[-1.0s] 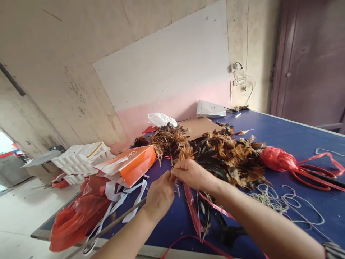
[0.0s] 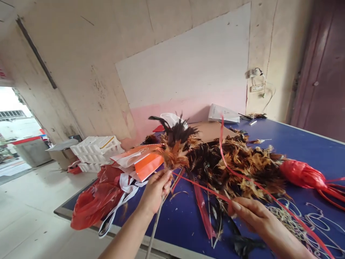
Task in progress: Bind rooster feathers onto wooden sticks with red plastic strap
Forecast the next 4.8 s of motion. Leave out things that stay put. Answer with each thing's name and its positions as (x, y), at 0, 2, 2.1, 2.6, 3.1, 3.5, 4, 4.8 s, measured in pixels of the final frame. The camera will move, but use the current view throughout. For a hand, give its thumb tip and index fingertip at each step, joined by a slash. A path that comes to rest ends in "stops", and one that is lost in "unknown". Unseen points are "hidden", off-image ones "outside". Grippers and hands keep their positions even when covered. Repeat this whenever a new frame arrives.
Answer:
feather duster on wooden stick: (171, 162) (185, 166) (186, 165) (186, 166) (186, 167) (186, 167) stops
long red plastic strap: hidden hidden (239, 201) (217, 202) stops
brown feather tuft: hidden hidden hidden (234, 165) (225, 155) (220, 158) (207, 172) (194, 154)
left hand: (171, 171)/(171, 176) (185, 174)/(186, 172) (185, 175)/(187, 171) (183, 176)/(185, 174) (185, 177)/(185, 175) (185, 178)/(185, 174) (185, 176)/(185, 173) (186, 174)/(186, 173)

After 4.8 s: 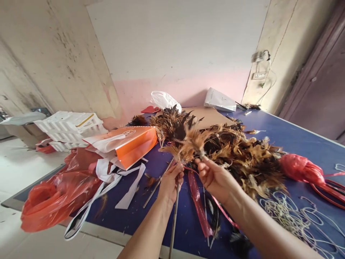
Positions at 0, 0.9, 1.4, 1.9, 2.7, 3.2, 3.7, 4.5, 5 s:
feather duster on wooden stick: (178, 157) (181, 159) (183, 159) (182, 159) (183, 159) (188, 160) (192, 161) (189, 161) (191, 167)
long red plastic strap: (220, 207) (220, 207) (220, 207) (220, 207) hidden hidden hidden (196, 184) (239, 236)
brown feather tuft: (194, 142) (184, 153) (184, 155) (184, 154) hidden hidden hidden hidden hidden
left hand: (182, 166)/(181, 164) (183, 165)/(185, 165) (184, 167)/(185, 166) (183, 166)/(183, 164) (186, 168)/(183, 164) (193, 172)/(191, 168) (195, 173)/(194, 170) (190, 173)/(187, 166) (181, 180)/(184, 170)
right hand: (203, 158)/(204, 159) (185, 169)/(189, 175) (184, 170)/(185, 176) (184, 172)/(181, 175) (190, 167)/(186, 164) (191, 167)/(188, 170) (194, 167)/(193, 170) (193, 175)/(190, 181) (194, 189)/(191, 197)

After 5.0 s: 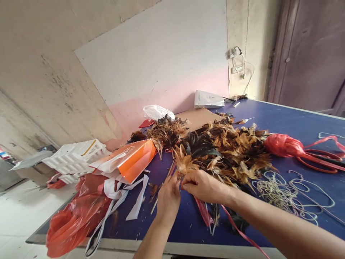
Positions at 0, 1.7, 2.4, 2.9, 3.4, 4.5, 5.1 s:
feather duster on wooden stick: (183, 167) (165, 166) (170, 168) (176, 168) (177, 169) (181, 171) (181, 171)
long red plastic strap: (229, 216) hidden hidden (235, 182) stops
brown feather tuft: hidden hidden hidden (215, 157) (213, 147) (181, 165) (180, 166)
left hand: (178, 180)/(180, 171) (166, 176)/(167, 175) (172, 177)/(172, 177) (177, 181)/(176, 179) (177, 182)/(177, 178) (181, 182)/(182, 180) (182, 182)/(182, 180)

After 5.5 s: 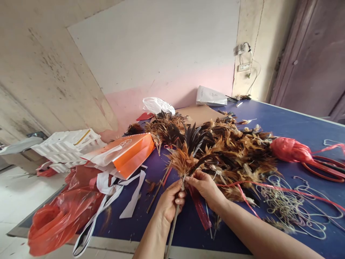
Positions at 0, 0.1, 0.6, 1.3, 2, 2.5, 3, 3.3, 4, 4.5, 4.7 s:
feather duster on wooden stick: (183, 169) (182, 169) (184, 169) (194, 169) (200, 163) (201, 160) (197, 159) (194, 158) (195, 154) (181, 152) (181, 152)
long red plastic strap: (239, 187) (239, 187) (239, 187) (239, 187) (239, 187) (239, 187) (239, 187) (252, 183) (244, 180) (209, 211) (207, 203)
left hand: (183, 182)/(183, 181) (183, 182)/(183, 181) (184, 182)/(183, 181) (188, 186)/(190, 181) (193, 180)/(194, 173) (194, 175)/(197, 171) (197, 176)/(195, 174) (199, 171)/(200, 176) (198, 164)/(198, 167) (181, 162)/(183, 160) (181, 162)/(183, 160)
right hand: (186, 176)/(191, 181) (187, 175)/(192, 181) (186, 178)/(188, 182) (193, 183)/(192, 193) (197, 175)/(193, 171) (201, 168)/(200, 173) (200, 171)/(201, 181) (196, 169)/(199, 182) (199, 166)/(197, 173) (215, 206)/(214, 216) (219, 170)/(217, 174)

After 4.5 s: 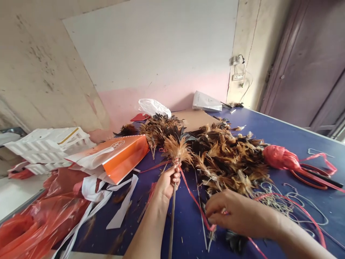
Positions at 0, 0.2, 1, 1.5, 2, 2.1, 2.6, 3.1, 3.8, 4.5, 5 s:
feather duster on wooden stick: (177, 156) (177, 156) (177, 154) (180, 156) (183, 158) (184, 158) (183, 157) (178, 157) (187, 158) (179, 156) (180, 156)
long red plastic strap: (208, 222) (205, 213) (205, 213) (205, 213) (205, 213) (205, 213) (205, 213) (214, 196) (236, 189) (215, 180) (210, 189)
brown feather tuft: hidden (207, 172) (198, 164) (185, 151) (184, 152) (185, 151) (185, 151) hidden hidden hidden hidden
left hand: (177, 166)/(179, 164) (177, 167)/(178, 165) (178, 165)/(180, 163) (183, 164)/(185, 166) (185, 165)/(187, 170) (184, 164)/(187, 171) (187, 165)/(187, 171) (182, 164)/(182, 170) (188, 175)/(191, 180) (181, 165)/(181, 169) (182, 166)/(182, 166)
right hand: (212, 214)/(210, 226) (216, 176)/(213, 180) (203, 168)/(204, 170) (190, 159)/(193, 164) (188, 160)/(191, 165) (188, 160)/(191, 164) (187, 161)/(190, 164) (189, 168)/(187, 174) (184, 172)/(187, 181) (197, 171)/(198, 178) (219, 152)/(218, 155)

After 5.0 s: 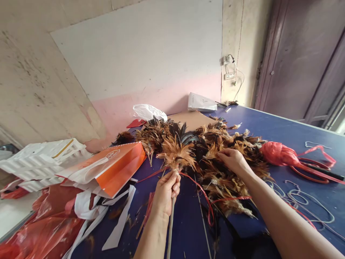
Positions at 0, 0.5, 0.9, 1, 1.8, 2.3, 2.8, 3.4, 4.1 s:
feather duster on wooden stick: (176, 163) (177, 163) (178, 163) (178, 163) (177, 164) (180, 165) (181, 165) (181, 164) (185, 163)
long red plastic strap: (208, 201) (208, 201) (208, 201) (208, 201) (208, 201) (208, 201) (208, 201) (208, 201) (229, 211)
brown feather tuft: (213, 153) (212, 152) (211, 152) (211, 152) (187, 160) (182, 158) (184, 158) (182, 158) hidden
left hand: (179, 173)/(180, 173) (180, 173)/(181, 177) (182, 173)/(182, 176) (182, 173)/(182, 177) (182, 172)/(183, 180) (184, 173)/(186, 179) (185, 172)/(188, 177) (185, 173)/(186, 181) (188, 177)/(190, 177)
right hand: (217, 154)/(216, 157) (210, 160)/(214, 165) (210, 156)/(214, 158) (211, 156)/(215, 158) (196, 171)/(195, 174) (185, 170)/(188, 175) (189, 169)/(190, 171) (186, 171)/(187, 176) (190, 180)/(192, 188)

